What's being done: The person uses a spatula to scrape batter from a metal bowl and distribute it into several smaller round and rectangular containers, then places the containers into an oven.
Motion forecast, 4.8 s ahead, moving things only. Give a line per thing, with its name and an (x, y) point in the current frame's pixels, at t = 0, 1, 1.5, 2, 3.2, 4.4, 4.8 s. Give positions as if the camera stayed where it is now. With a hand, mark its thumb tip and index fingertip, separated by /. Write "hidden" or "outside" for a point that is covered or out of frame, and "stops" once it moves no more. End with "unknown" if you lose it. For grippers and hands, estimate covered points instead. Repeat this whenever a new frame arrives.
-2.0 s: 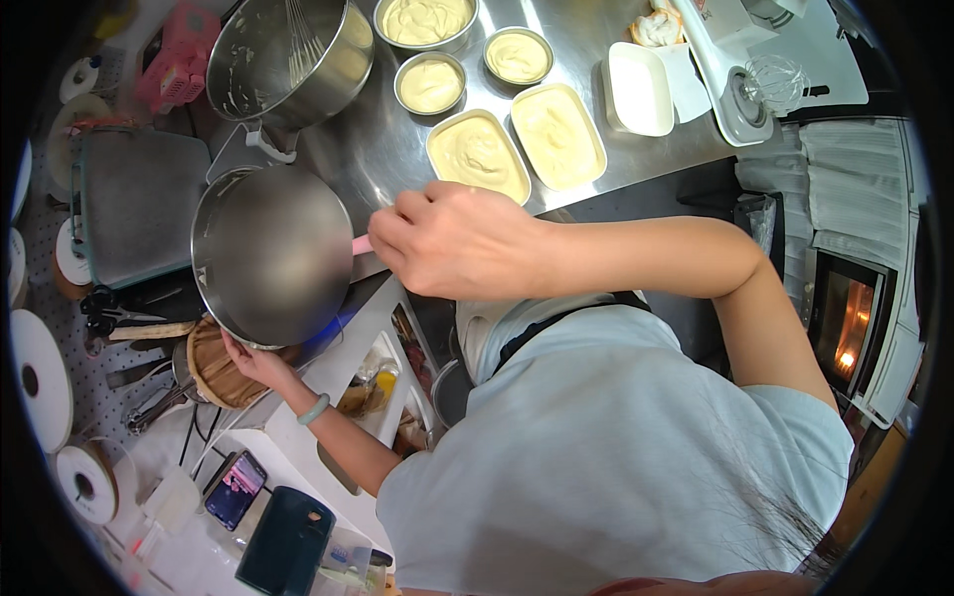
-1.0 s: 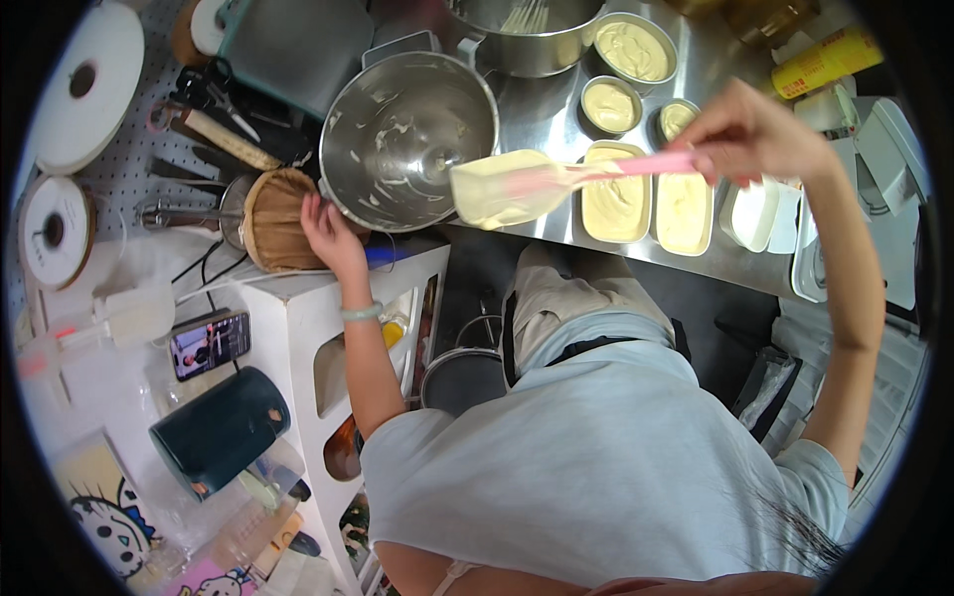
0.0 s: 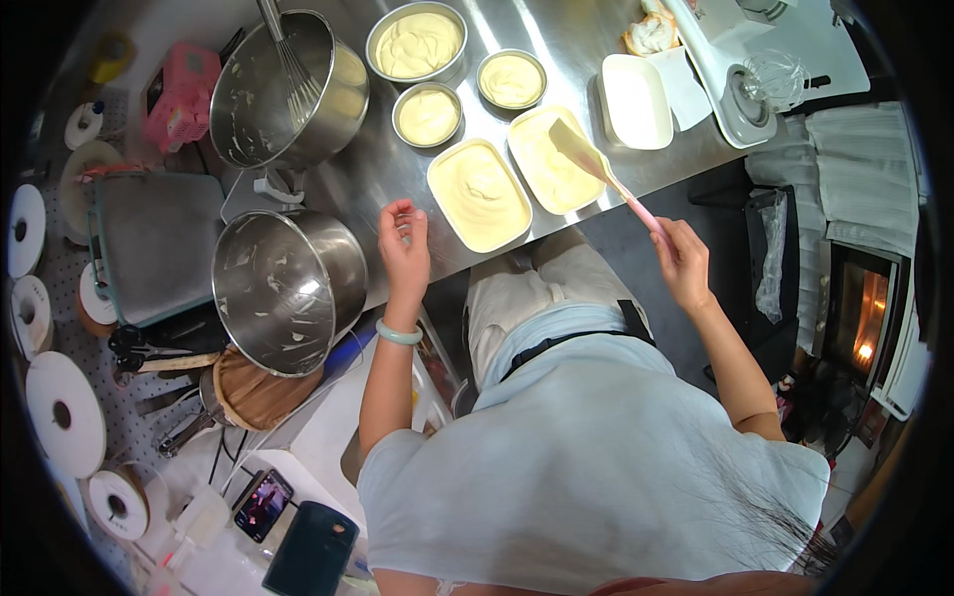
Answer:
pink-handled silicone spatula: (611, 180) (603, 148) (628, 120) (591, 88) (568, 103) (595, 77) (590, 79)
small round tin of batter: (426, 115) (426, 115) (426, 115) (426, 115) (426, 115) (428, 128) (447, 121)
left hand: (420, 211)/(409, 201) (422, 250)/(421, 254) (479, 134)/(463, 120) (495, 106)/(477, 96) (506, 94)/(489, 83) (407, 144)/(409, 142) (419, 131)/(421, 131)
right hand: (655, 234)/(656, 222) (654, 185)/(651, 172) (667, 178)/(661, 171) (638, 130)/(633, 118) (613, 134)/(602, 137) (648, 117)/(632, 117) (643, 119)/(629, 118)

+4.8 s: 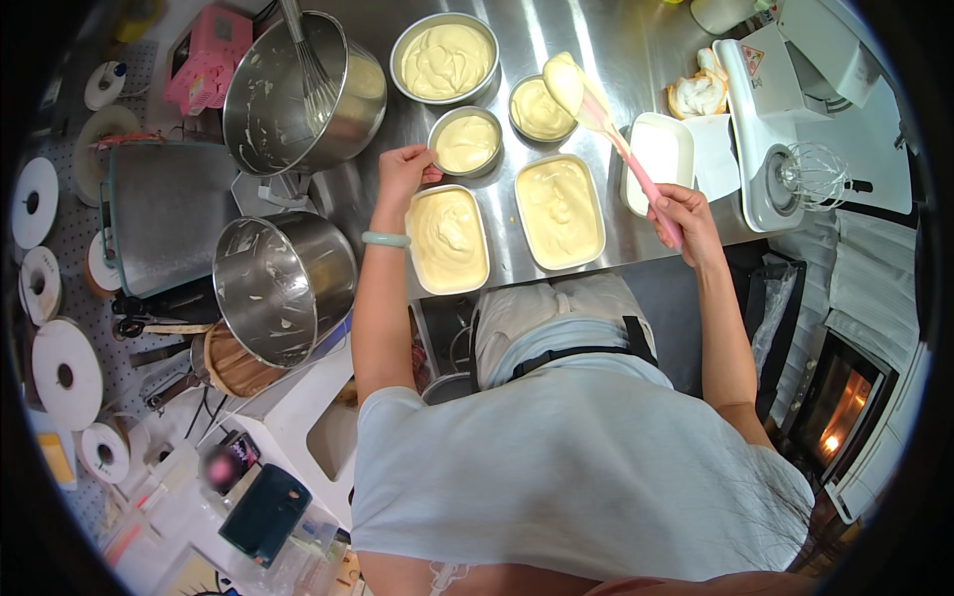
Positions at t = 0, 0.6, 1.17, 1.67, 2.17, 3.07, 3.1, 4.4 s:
pink-handled silicone spatula: (617, 140) (618, 147) (553, 165) (551, 162) (566, 154) (608, 155) (607, 153) (347, 294)
small round tin of batter: (465, 142) (470, 140) (488, 142) (488, 142) (488, 141) (468, 144) stops
right hand: (659, 197)/(646, 190) (657, 201)/(645, 194) (616, 218)/(610, 198) (618, 218)/(615, 198) (623, 217)/(611, 206) (659, 234)/(645, 219) (659, 233)/(645, 217) (424, 303)/(415, 293)

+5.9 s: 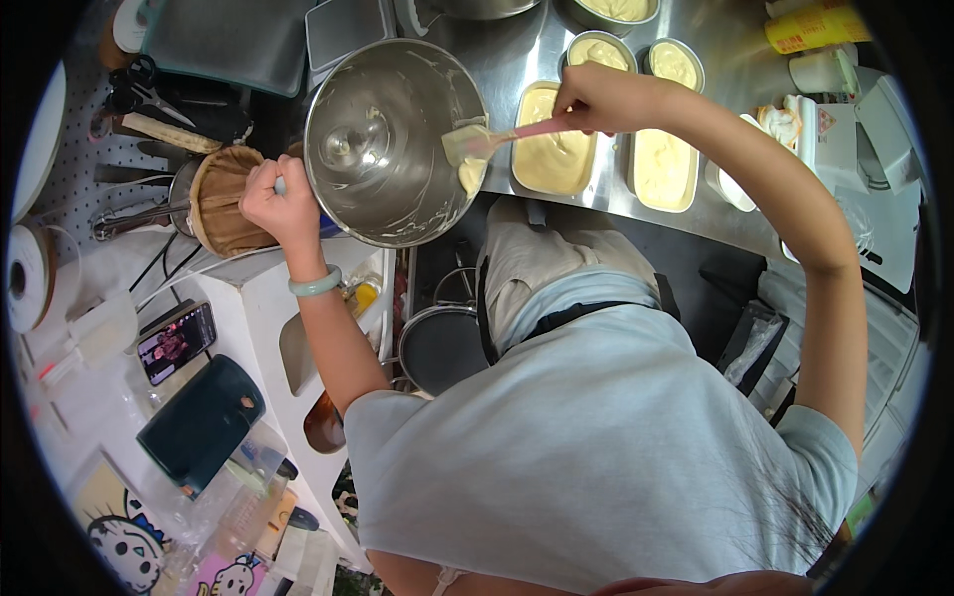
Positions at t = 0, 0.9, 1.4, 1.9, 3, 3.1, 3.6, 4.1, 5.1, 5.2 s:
pink-handled silicone spatula: (510, 136) (722, 222) (690, 199) (684, 201) (477, 159) (484, 146) (542, 163) (475, 102) (690, 190) (690, 195)
steel mixing bowl with handle: (396, 143) (359, 131) (356, 131) (361, 133) (380, 139) (383, 138) (385, 136) (400, 149) (348, 130) (349, 132)
left hand: (283, 157)/(284, 175) (247, 132)/(258, 132) (243, 135)/(256, 143) (249, 135)/(259, 145) (268, 134)/(265, 153) (269, 133)/(264, 153) (275, 121)/(264, 144) (295, 112)/(281, 131) (267, 170)/(278, 157) (276, 173)/(284, 158)
right hand: (558, 129)/(579, 129) (733, 301)/(731, 282) (692, 259)/(701, 250) (690, 261)/(698, 253) (567, 196)/(558, 177) (561, 178)/(551, 164) (636, 196)/(619, 172) (532, 91)/(529, 89) (708, 257)/(714, 250) (701, 257)/(708, 250)

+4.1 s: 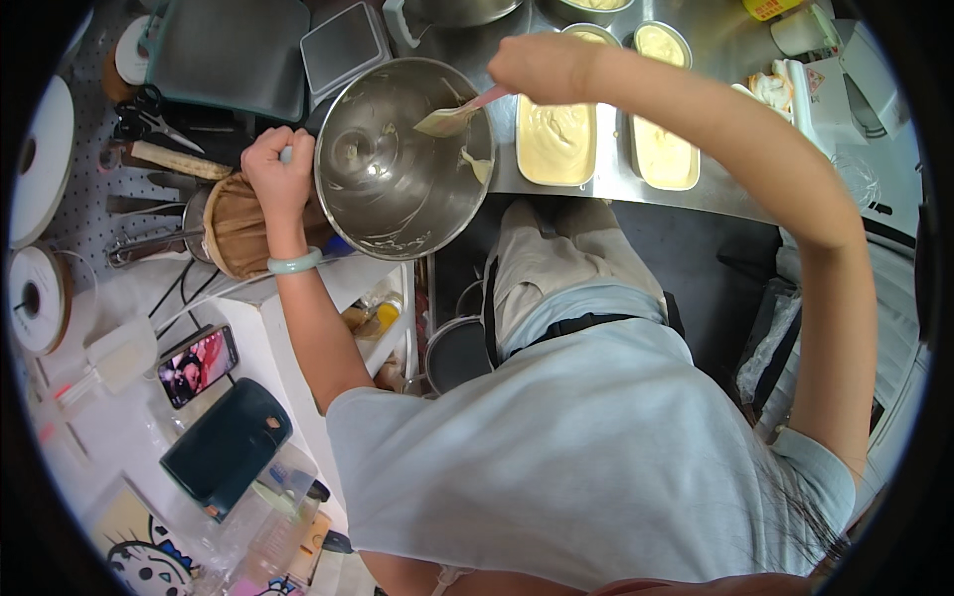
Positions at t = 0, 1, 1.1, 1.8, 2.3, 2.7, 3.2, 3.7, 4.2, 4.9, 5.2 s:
pink-handled silicone spatula: (471, 106) (694, 165) (695, 170) (694, 174) (693, 172) (701, 175) (487, 152) (436, 164) (397, 174) stops
steel mixing bowl with handle: (405, 158) (353, 149) (354, 151) (361, 141) (372, 133) stops
left hand: (300, 131)/(288, 150) (277, 194)/(288, 181) (287, 197)/(293, 182) (272, 207)/(276, 193) (248, 212)/(239, 198) (244, 211)/(233, 197) (255, 239)/(239, 227) (299, 291)/(278, 282) (587, 228)/(579, 190) (523, 149)/(508, 122) (502, 159)/(487, 133)
right hand: (523, 86)/(520, 84) (720, 227)/(725, 219) (714, 230)/(719, 222) (716, 232)/(721, 223) (710, 232)/(716, 224) (712, 236)/(713, 233) (596, 204)/(556, 168) (404, 202)/(395, 196) (694, 176)/(692, 161) (778, 162)/(783, 156) (770, 180)/(775, 181)

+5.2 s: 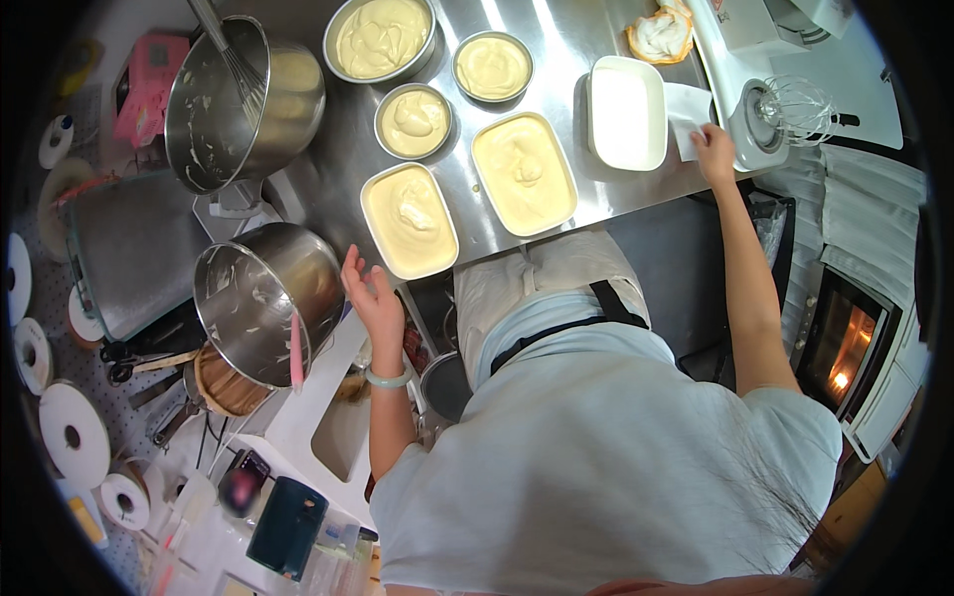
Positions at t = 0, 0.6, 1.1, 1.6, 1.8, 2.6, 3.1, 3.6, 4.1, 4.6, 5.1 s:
rectangular container of batter: (525, 174) (525, 174) (525, 174) (525, 174) (525, 174) (525, 174) (525, 174) (525, 174) (525, 174) (525, 174) (525, 197)
white paper tissue: (689, 119) (573, 201) (463, 280) hidden hidden (495, 269) (482, 247) (504, 298) (612, 248) (693, 136) (693, 120)
left hand: (376, 268)/(356, 248) (387, 264)/(388, 254) (384, 271)/(384, 259) (385, 289)/(377, 272) (384, 290)/(376, 272) (387, 300)/(374, 280) (399, 311)/(393, 298) (406, 313)/(406, 309) (479, 299)/(481, 289) (488, 242)/(480, 219) (486, 207)/(492, 184)
right hand: (695, 135)/(702, 132) (479, 223)/(475, 214) (473, 257)/(465, 255) (463, 189)/(469, 178) (465, 197)/(471, 185) (498, 263)/(490, 256) (490, 242)/(481, 234) (504, 278)/(495, 275) (616, 237)/(615, 222) (722, 157)/(729, 134) (561, 188)/(553, 168)

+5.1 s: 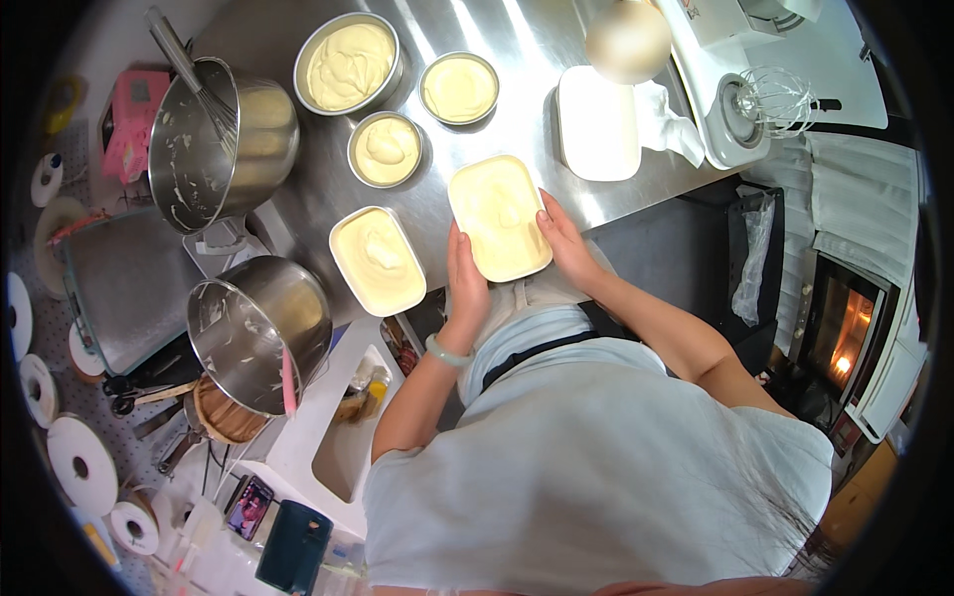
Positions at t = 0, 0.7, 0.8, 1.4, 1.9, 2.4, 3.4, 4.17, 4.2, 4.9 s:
rectangular container of batter: (499, 218) (489, 210) (490, 209) (503, 207) (538, 172) (559, 137) stops
rectangular container of batter: (377, 261) (377, 261) (377, 261) (377, 261) (377, 261) (377, 261) (485, 218) (493, 208) stops
empty white rectangular container: (599, 124) (578, 90) (551, 58) (561, 9) stops
white paper tissue: (668, 125) (668, 125) (668, 125) (668, 125) (668, 125) (668, 125) (668, 125) (668, 125) (668, 125) (656, 173)
left hand: (461, 230)/(467, 206) (453, 231)/(445, 216) (454, 231)/(447, 215) (464, 227)/(469, 199) (508, 189)/(506, 164) (375, 256)/(349, 226) (417, 260)/(416, 238) (442, 251)/(447, 233) (445, 252)/(450, 234) (517, 287)/(517, 257)
right hand: (534, 206)/(527, 185) (599, 132)/(607, 118) (588, 96)/(594, 82) (548, 194)/(536, 176) (587, 179)/(580, 161) (576, 197)/(569, 175) (538, 225)/(550, 195) (626, 185)/(617, 180) (636, 178)/(628, 172) (664, 204)/(670, 191)

